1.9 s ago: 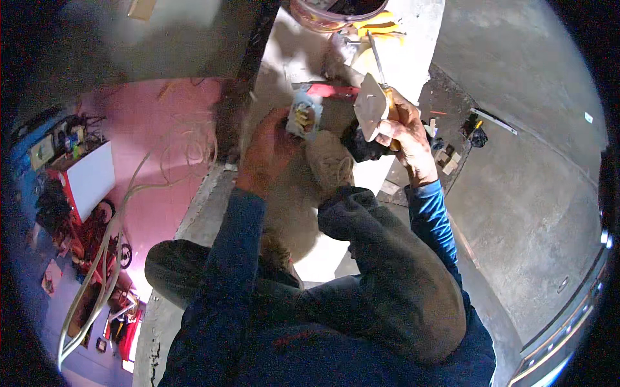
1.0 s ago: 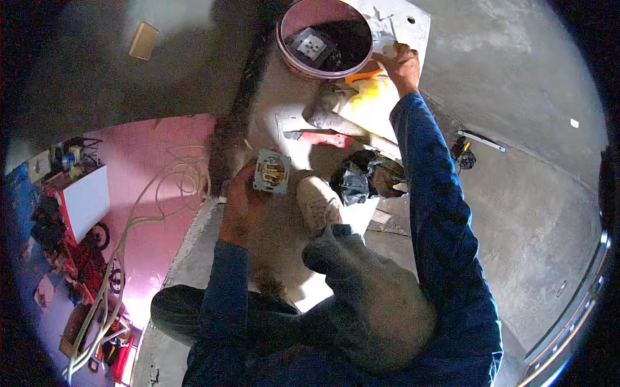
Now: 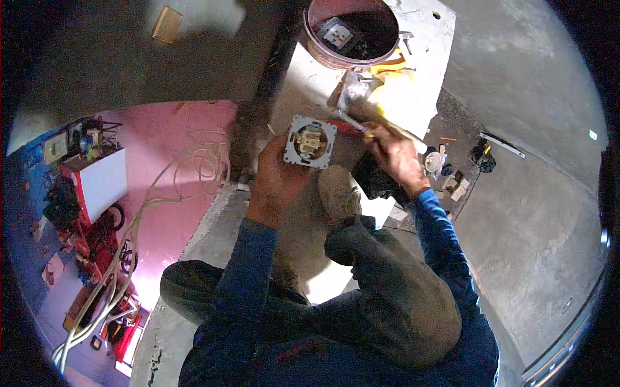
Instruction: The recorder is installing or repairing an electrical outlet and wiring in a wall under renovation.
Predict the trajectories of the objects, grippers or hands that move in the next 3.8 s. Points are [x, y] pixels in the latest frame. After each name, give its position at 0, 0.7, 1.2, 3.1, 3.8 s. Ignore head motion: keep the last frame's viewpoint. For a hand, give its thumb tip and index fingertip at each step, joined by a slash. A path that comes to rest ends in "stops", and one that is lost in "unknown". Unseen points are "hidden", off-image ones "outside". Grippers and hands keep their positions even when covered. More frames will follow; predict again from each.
metal-framed socket mechanism: [310, 142] [313, 140] [341, 135] [331, 136] [320, 131]
left hand: [279, 133]/[298, 127] [283, 127]/[306, 119] [328, 137]/[327, 111] [287, 125]/[314, 104] [265, 118]/[305, 100]
right hand: [376, 142]/[372, 128] [360, 154]/[356, 133] [364, 154]/[364, 136] [352, 175]/[366, 116] [357, 190]/[381, 92]

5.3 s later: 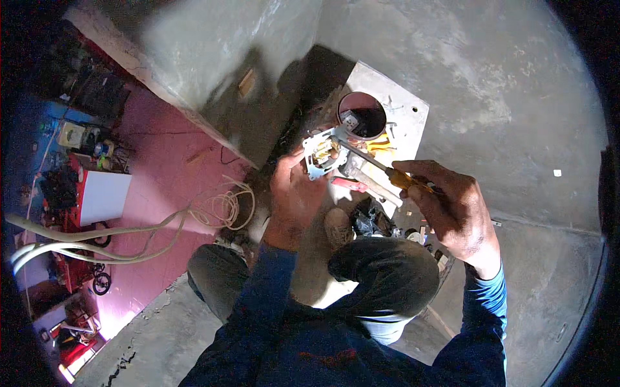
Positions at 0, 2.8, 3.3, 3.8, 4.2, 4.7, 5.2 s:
metal-framed socket mechanism: [325, 152] hidden hidden hidden [122, 180] [172, 165] [206, 122]
yellow-handled screwdriver: [386, 170] [358, 186] [358, 186] [353, 181] [356, 175] [363, 176] [342, 171]
right hand: [417, 190]/[403, 168] [359, 192]/[362, 176] [357, 195]/[361, 176] [351, 195]/[354, 176] [355, 193]/[353, 182] [363, 186]/[368, 174] [368, 214]/[358, 165]

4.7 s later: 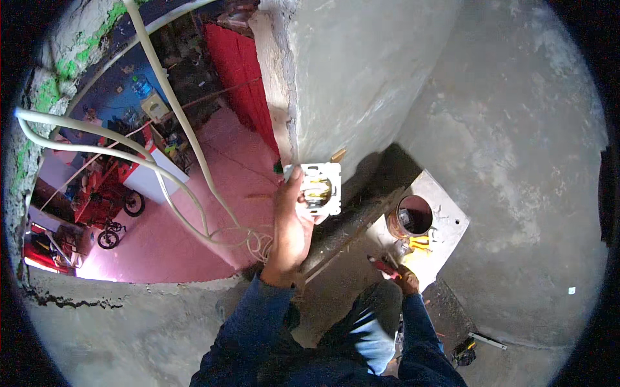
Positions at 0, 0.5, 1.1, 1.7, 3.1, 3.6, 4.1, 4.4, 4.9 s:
metal-framed socket mechanism: [315, 190] [337, 177] [320, 167] [328, 172] [334, 177] [332, 174] [328, 172] [329, 169] [321, 165]
yellow-handled screwdriver: [398, 268] [400, 238] [367, 209] [368, 207] [374, 204] [375, 194] [377, 189] [375, 186] [368, 179]
left hand: [293, 172]/[313, 168] [307, 157]/[333, 156] [287, 150]/[314, 146] [303, 154]/[328, 154] [320, 155]/[329, 167] [315, 151]/[328, 166] [304, 147]/[326, 165] [305, 146]/[325, 164] [295, 144]/[318, 159]
right hand: [395, 276]/[403, 267] [407, 268]/[410, 236] [378, 238]/[374, 209] [387, 232]/[377, 203] [389, 221]/[379, 197] [399, 209]/[399, 193] [405, 198]/[403, 182] [403, 196]/[402, 172] [399, 186]/[394, 159]

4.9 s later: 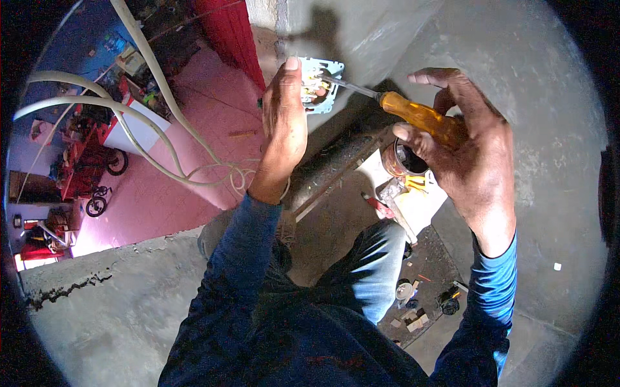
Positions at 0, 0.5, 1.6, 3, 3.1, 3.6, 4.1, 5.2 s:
metal-framed socket mechanism: [319, 85] [318, 85] [315, 82] [322, 84] [320, 85] [318, 82] [326, 88] [337, 87]
yellow-handled screwdriver: [386, 99] [384, 101] [384, 98] [382, 124] stops
left hand: [286, 59]/[313, 79] [283, 59]/[314, 76] [276, 58]/[309, 72] [279, 59]/[313, 66] [278, 59]/[312, 64] [278, 61]/[304, 61] [290, 62]/[315, 71] [300, 68]/[324, 70]
right hand: [426, 111]/[420, 78] [418, 119]/[418, 81] [413, 121]/[414, 83] [405, 149]/[408, 128] [404, 148]/[406, 128] [405, 147]/[405, 126] [403, 142]/[405, 126] [406, 157]/[390, 126]

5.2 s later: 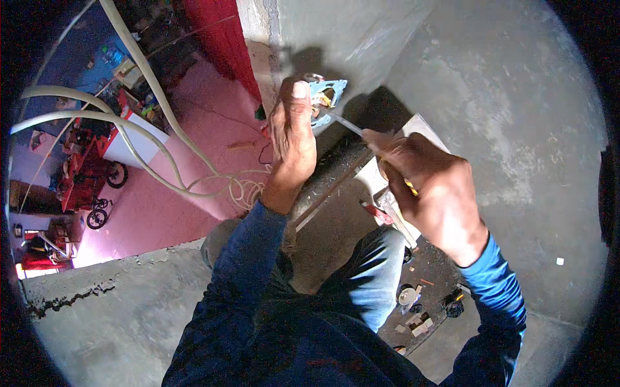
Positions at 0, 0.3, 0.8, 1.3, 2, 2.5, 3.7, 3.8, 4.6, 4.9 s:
metal-framed socket mechanism: [325, 102] [321, 106] [311, 103] [305, 99] [310, 113] [293, 112] [312, 99] [310, 97] [261, 75] [271, 84]
yellow-handled screwdriver: [366, 135] [374, 139] [365, 131] [371, 136] [364, 136] [359, 149] [383, 133] [380, 131] [339, 93] [341, 106]
left hand: [290, 85]/[313, 85] [284, 89]/[311, 89] [275, 90]/[304, 85] [264, 90]/[294, 78] [282, 101]/[301, 98] [268, 105]/[274, 94] [281, 89]/[293, 81] [277, 85]/[292, 78] [225, 61]/[249, 57] [238, 67]/[260, 61]
right hand: [392, 164]/[375, 136] [401, 165]/[394, 144] [397, 154]/[394, 123] [400, 151]/[395, 136] [384, 168]/[379, 144] [372, 186]/[380, 168] [399, 142]/[404, 135] [396, 135]/[399, 130] [365, 96]/[358, 82] [367, 105]/[368, 85]

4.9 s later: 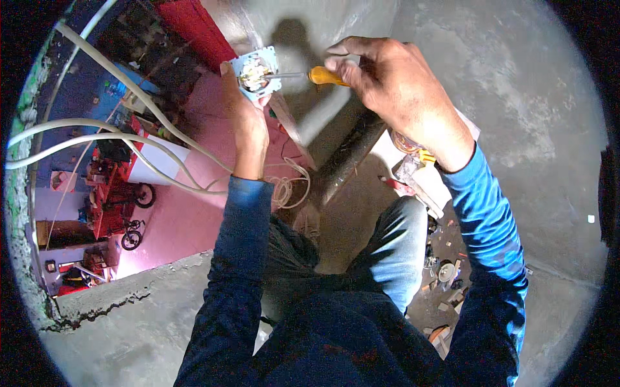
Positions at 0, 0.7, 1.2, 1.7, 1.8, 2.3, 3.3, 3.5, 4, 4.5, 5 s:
metal-framed socket mechanism: [256, 74] [269, 76] [231, 90] [174, 136] [143, 177] [156, 181] [169, 187] [201, 169] [306, 106] [316, 102] [325, 106]
yellow-handled screwdriver: [315, 75] [327, 89] [409, 121] [333, 113] [322, 101] [308, 90] [354, 159] [386, 188] [394, 145] [379, 128] [384, 128]
left hand: [220, 67]/[242, 57] [231, 68]/[262, 58] [200, 86]/[217, 75] [189, 133]/[154, 117] [144, 162]/[133, 151] [136, 171]/[155, 150] [170, 180]/[153, 159] [162, 157]/[190, 142] [265, 95]/[292, 84] [284, 94]/[304, 81] [303, 92]/[318, 83]
right hand: [337, 68]/[338, 51] [353, 106]/[351, 83] [422, 138]/[412, 129] [320, 112]/[318, 115] [314, 98]/[314, 96] [305, 92]/[312, 86] [354, 168]/[355, 160] [387, 197]/[388, 186] [414, 177]/[404, 136] [401, 156]/[389, 122] [402, 150]/[393, 123]

